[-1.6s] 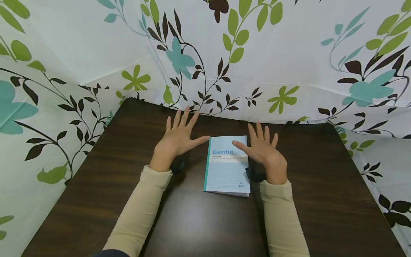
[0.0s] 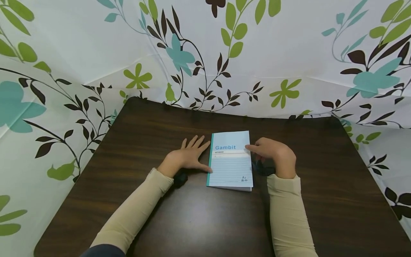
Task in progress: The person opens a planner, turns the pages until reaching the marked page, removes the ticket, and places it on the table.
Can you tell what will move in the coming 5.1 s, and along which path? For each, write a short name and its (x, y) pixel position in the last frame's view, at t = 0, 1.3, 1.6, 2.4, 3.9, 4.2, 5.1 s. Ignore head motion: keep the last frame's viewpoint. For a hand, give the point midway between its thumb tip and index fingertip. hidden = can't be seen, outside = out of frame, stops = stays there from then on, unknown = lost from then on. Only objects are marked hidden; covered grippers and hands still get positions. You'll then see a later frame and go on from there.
light blue Gambit notebook: (230, 160) (230, 149) (230, 149) (230, 149) (220, 147) (215, 148) (213, 150)
left hand: (209, 156) (211, 149) (211, 149) (211, 149) (185, 125) (185, 126) (172, 141)
right hand: (250, 155) (244, 140) (243, 138) (235, 138) (199, 148) (198, 153) (232, 143)

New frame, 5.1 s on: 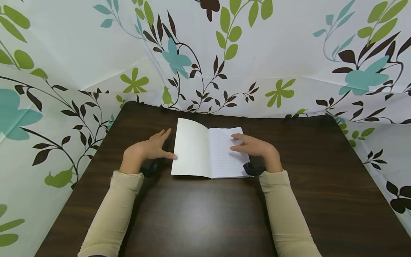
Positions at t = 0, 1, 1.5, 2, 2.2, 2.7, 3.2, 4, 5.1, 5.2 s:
right hand: (230, 143) (236, 144) (237, 146) (238, 148) (238, 148) (237, 142) (238, 142) (238, 139) (234, 139) (234, 138)

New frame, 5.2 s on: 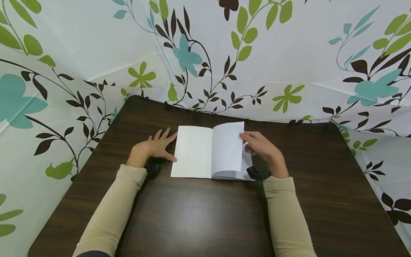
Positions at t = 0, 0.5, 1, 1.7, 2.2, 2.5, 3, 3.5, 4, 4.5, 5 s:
right hand: (240, 140) (228, 133) (209, 133) (181, 143) (178, 144) (182, 146) (206, 142) (228, 138) (238, 142) stops

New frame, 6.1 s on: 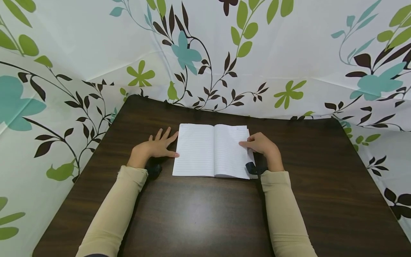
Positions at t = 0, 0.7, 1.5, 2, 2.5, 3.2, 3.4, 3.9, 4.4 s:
right hand: (243, 148) (247, 139) (238, 133) (224, 130) (210, 129) (187, 135) (183, 138) (181, 144) (181, 147)

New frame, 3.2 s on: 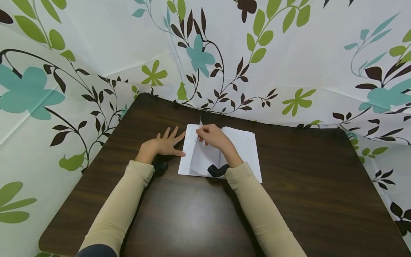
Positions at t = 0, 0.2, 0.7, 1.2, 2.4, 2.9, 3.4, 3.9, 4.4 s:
right hand: (195, 135) (191, 138) (188, 144) (189, 147) (250, 144) (247, 148) (247, 150) (247, 149) (251, 147)

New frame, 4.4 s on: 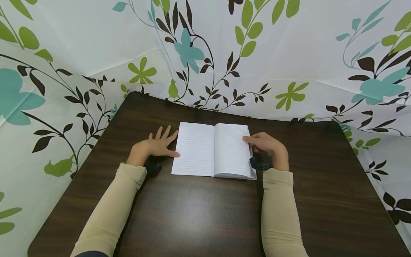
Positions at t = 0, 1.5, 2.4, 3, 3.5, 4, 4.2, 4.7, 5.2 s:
right hand: (245, 144) (236, 139) (204, 138) (188, 144) (182, 145) (181, 145) (182, 146) (195, 144) (231, 140)

